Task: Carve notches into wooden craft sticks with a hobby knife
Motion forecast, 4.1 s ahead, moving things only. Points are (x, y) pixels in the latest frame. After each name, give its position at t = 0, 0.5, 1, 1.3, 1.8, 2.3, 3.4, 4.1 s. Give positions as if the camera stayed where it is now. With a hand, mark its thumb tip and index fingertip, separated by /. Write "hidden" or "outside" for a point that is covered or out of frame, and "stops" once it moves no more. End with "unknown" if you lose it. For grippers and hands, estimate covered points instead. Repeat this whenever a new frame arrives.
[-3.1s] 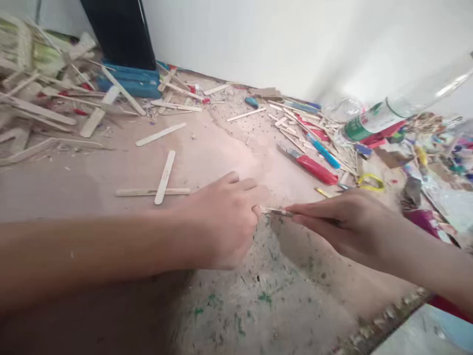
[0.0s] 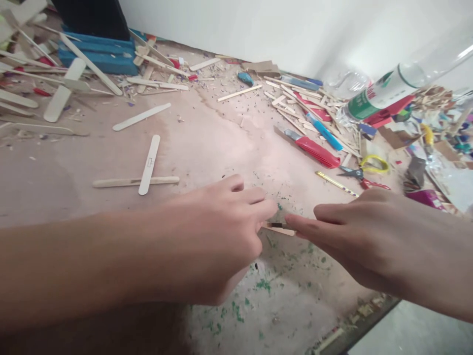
slim metal hobby knife: (293, 228) (297, 234) (296, 232) (296, 231) (299, 234) (304, 225) (313, 241) (312, 235)
left hand: (239, 250)/(231, 254) (234, 249)/(221, 259) (235, 246)/(226, 251) (241, 241)/(233, 247) (246, 232)/(238, 241) (237, 235)/(240, 239) (245, 233)/(247, 242) (273, 247)/(268, 215)
right hand: (328, 228)/(289, 231) (307, 243)/(286, 235) unknown

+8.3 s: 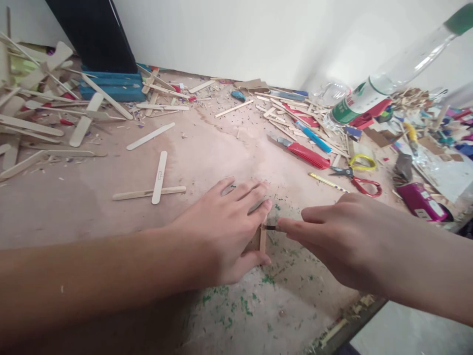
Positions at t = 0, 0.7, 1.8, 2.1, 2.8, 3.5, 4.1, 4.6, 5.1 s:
slim metal hobby knife: (290, 231) (289, 231) (288, 235) (294, 237) (309, 253) (303, 243) stops
wooden craft stick with pencil marks: (263, 233) (263, 232) (263, 232) (264, 231) (277, 238) (272, 233) stops
left hand: (269, 255)/(265, 207) (272, 254)/(267, 205) (272, 254)/(266, 205) (274, 252)/(265, 204) (252, 215)/(257, 231) (255, 220)/(255, 239) (254, 218)/(252, 238) (253, 219)/(252, 240) (254, 220)/(256, 237)
right hand: (317, 230)/(298, 244) (311, 235)/(280, 225) (307, 243)/(282, 232) (306, 251)/(287, 232) (322, 260)/(295, 249) (316, 253)/(287, 245) (305, 249)/(282, 239) stops

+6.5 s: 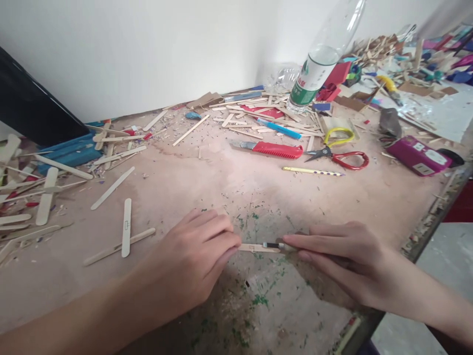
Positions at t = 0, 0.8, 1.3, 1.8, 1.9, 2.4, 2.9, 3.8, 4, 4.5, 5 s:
slim metal hobby knife: (293, 248) (281, 254) (298, 243) (287, 255) (285, 253) (274, 246) (271, 245) (266, 250) (270, 250) (267, 255) (213, 172)
wooden craft stick with pencil marks: (253, 248) (248, 249) (251, 247) (250, 247) (250, 246) (246, 247) (252, 248) (250, 246) (249, 246) (247, 238) (219, 193)
left hand: (231, 243)/(236, 256) (224, 242)/(235, 255) (224, 243)/(233, 254) (225, 240)/(231, 255) (227, 242)/(233, 254) (224, 244)/(227, 260) (225, 245)/(230, 258) (227, 246)/(228, 264) (220, 247)/(227, 262) (220, 242)/(229, 253) (207, 204)/(202, 206)
right hand: (301, 253)/(273, 243) (293, 260)/(265, 255) (299, 250)/(285, 245) (302, 260)/(269, 252) (300, 260)/(272, 255) (307, 252)/(280, 267) (268, 245)/(270, 262) (292, 250)/(290, 277) (292, 251)/(283, 269) (249, 183)/(266, 240) (177, 96)/(190, 151)

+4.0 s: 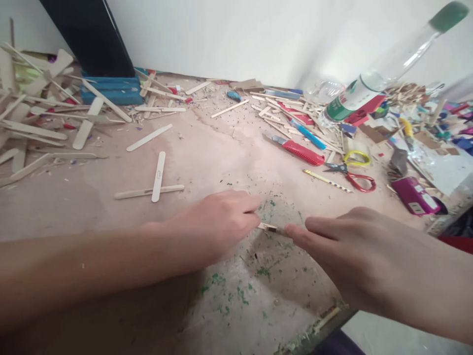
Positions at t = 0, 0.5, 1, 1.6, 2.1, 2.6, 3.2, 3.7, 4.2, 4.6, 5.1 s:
slim metal hobby knife: (288, 233) (335, 216) (267, 150) (265, 134) (267, 136) (265, 131) (262, 139) (261, 138) (260, 135) (261, 134) (259, 139)
wooden craft stick with pencil marks: (264, 227) (265, 219) (243, 175) (250, 153) stops
left hand: (237, 221)/(240, 236) (243, 215)/(244, 228) (230, 181)/(225, 182) (248, 162)/(242, 154) (245, 164)/(239, 157) (242, 164)/(240, 155) (242, 163)/(237, 157) (247, 163)/(241, 154) (243, 161)/(237, 155) (241, 158)/(235, 155) (246, 158)/(240, 152)
right hand: (313, 236)/(296, 250) (335, 160)/(334, 207) (265, 71)/(250, 125) (267, 66)/(248, 83) (278, 60)/(263, 94) (293, 45)/(283, 104) (276, 80)/(264, 103) (277, 86)/(263, 101) (274, 67)/(267, 101) (279, 53)/(279, 106) (276, 75)/(263, 98)

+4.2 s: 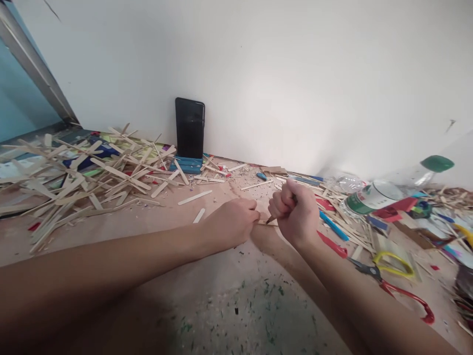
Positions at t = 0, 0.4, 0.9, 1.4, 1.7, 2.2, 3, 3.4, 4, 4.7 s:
left hand: (256, 231)/(252, 224) (255, 228)/(250, 224) (259, 229)/(255, 222) (257, 230)/(254, 223) (257, 230)/(253, 223) (256, 229)/(253, 221) (253, 222)/(249, 223) stops
right hand: (286, 176)/(280, 193) (289, 172)/(289, 200) (287, 181)/(278, 191) (291, 179)/(281, 191) (293, 180)/(282, 194) (284, 183)/(275, 192) (303, 166)/(298, 192) (288, 174)/(304, 204) (284, 174)/(299, 206) (283, 178)/(297, 208)

